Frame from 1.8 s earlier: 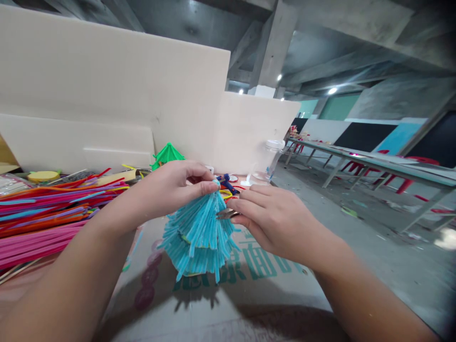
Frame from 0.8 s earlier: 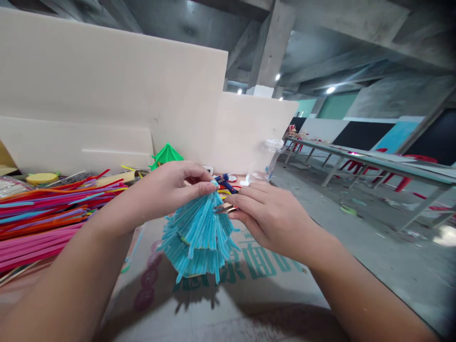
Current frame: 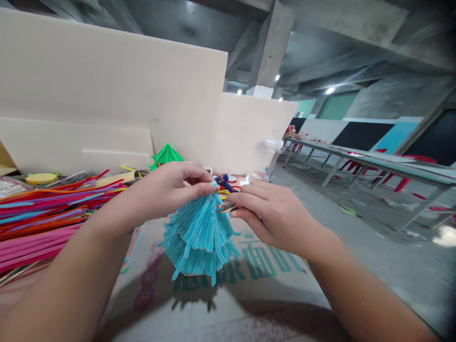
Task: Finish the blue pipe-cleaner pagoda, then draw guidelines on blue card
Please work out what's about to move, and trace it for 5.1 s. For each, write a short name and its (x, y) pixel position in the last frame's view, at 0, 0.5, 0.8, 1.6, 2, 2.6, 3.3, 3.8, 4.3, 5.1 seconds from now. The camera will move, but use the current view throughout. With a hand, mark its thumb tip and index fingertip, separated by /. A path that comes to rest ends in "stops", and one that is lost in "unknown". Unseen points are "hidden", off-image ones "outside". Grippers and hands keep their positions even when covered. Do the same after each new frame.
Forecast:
blue pipe-cleaner pagoda: (199, 235) (199, 234) (199, 233) (199, 235) (198, 233) (207, 234) (207, 236) (204, 243) stops
pink thread snips: (232, 207) (229, 208) (228, 207) (228, 209) (232, 206) (236, 201) (235, 197) (230, 202) (231, 203) (233, 200)
left hand: (218, 187)/(211, 196) (219, 186)/(212, 195) (219, 186)/(212, 194) (219, 187)/(211, 196) (217, 186)/(211, 193) (217, 204)/(213, 194) (215, 188)/(214, 195) (220, 190)/(212, 199) stops
right hand: (232, 211)/(226, 205) (230, 211)/(225, 207) (229, 211)/(225, 207) (229, 212)/(228, 207) (234, 209)/(229, 203) (233, 205)/(225, 193) (236, 201)/(227, 193) (231, 208)/(227, 200) (231, 208)/(227, 207) (234, 207)/(229, 201)

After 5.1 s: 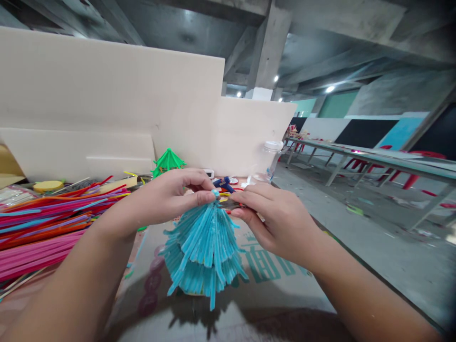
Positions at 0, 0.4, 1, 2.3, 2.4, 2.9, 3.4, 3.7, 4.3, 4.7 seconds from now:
pink thread snips: (234, 203) (231, 208) (232, 214) (229, 215) (230, 215) (232, 213) (229, 218) stops
right hand: (234, 210)/(229, 204) (231, 210)/(228, 207) (234, 217)/(226, 209) (231, 218)/(226, 211) (232, 218)/(226, 211) (232, 217)/(228, 211) (231, 220)/(226, 215) stops

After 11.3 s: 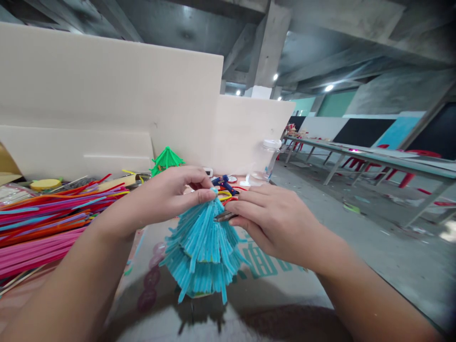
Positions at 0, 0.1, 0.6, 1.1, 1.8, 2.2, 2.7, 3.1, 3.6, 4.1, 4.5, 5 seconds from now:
blue pipe-cleaner pagoda: (203, 245) (203, 245) (204, 245) (204, 245) (203, 243) (204, 228) (200, 215) (199, 213) (188, 203) (186, 204) (183, 212) (174, 207)
pink thread snips: (229, 217) (228, 216) (229, 217) (230, 215) (227, 215) (246, 189) (241, 193) (243, 195) (236, 238) stops
scissors with red and yellow handles: (222, 197) (222, 197) (222, 197) (222, 197) (222, 197) (222, 197) (222, 197) (222, 197) (222, 197) (222, 197) (216, 203) (221, 204)
left hand: (218, 194)/(208, 201) (217, 192)/(209, 200) (217, 192)/(209, 201) (218, 192)/(209, 200) (217, 193)/(209, 200) (206, 181)/(204, 185) (207, 190)/(202, 180) (205, 177)/(200, 179) (191, 161)/(180, 168) (191, 164)/(183, 172) (196, 166)/(186, 175) (182, 163)/(175, 171)
right hand: (230, 219)/(228, 216) (231, 217)/(228, 215) (228, 219)/(229, 215) (233, 217)/(229, 212) (229, 217)/(227, 215) (241, 194)/(234, 186) (237, 193)/(234, 190) (237, 198)/(229, 192) (252, 199)/(252, 195) (234, 205)/(226, 198) (228, 208)/(215, 200) (236, 210)/(221, 194)

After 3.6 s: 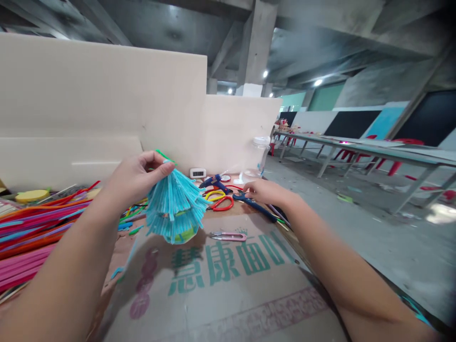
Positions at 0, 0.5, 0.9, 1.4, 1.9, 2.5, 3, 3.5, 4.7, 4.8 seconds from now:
blue pipe-cleaner pagoda: (176, 205) (175, 207) (171, 214) (163, 211) (159, 208) (157, 215) (155, 226) (158, 230) (160, 212) (160, 210)
scissors with red and yellow handles: (213, 199) (213, 199) (207, 204) (212, 204) (212, 186) (214, 190) (213, 196) (211, 199) (226, 187) (222, 196)
left hand: (177, 163)/(167, 171) (177, 166)/(170, 175) (181, 169)/(173, 178) (168, 166)/(163, 174) (157, 155)/(153, 166) (156, 151)/(155, 164) (163, 160)/(159, 172) (168, 163)/(165, 174) (165, 162)/(160, 173) (164, 163)/(159, 173)
right hand: (244, 197)/(244, 193) (227, 204)/(219, 197) (221, 207)/(208, 200) (229, 209)/(213, 194) (219, 199)/(223, 177) (224, 192)/(228, 178) (235, 183)/(225, 182) (231, 185)/(221, 184) (225, 195)/(222, 182) (226, 203)/(219, 191)

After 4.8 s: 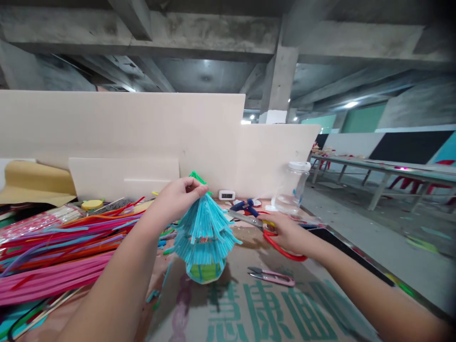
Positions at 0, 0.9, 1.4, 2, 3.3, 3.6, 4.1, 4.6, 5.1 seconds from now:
blue pipe-cleaner pagoda: (204, 236) (207, 234) (214, 240) (221, 247) (232, 251) (232, 251) (215, 246) (218, 245) (225, 251)
pink thread snips: (271, 276) (271, 276) (271, 276) (271, 276) (271, 276) (271, 276) (272, 280) (260, 212) (248, 218)
scissors with red and yellow handles: (263, 226) (263, 233) (264, 240) stops
left hand: (212, 188)/(203, 196) (216, 187)/(207, 196) (224, 193)/(218, 201) (240, 206)/(228, 213) (242, 213)/(234, 218) (243, 210)/(236, 215) (226, 205)/(220, 206) (227, 201)/(223, 206) (234, 205)/(229, 210)
right hand: (265, 234)/(255, 219) (226, 239)/(229, 230) (235, 240)/(231, 234) (238, 233)/(244, 242) (247, 223)/(253, 234) (248, 223)/(250, 233) (276, 289)/(266, 269) (265, 218)/(253, 217) (256, 227)/(242, 217)

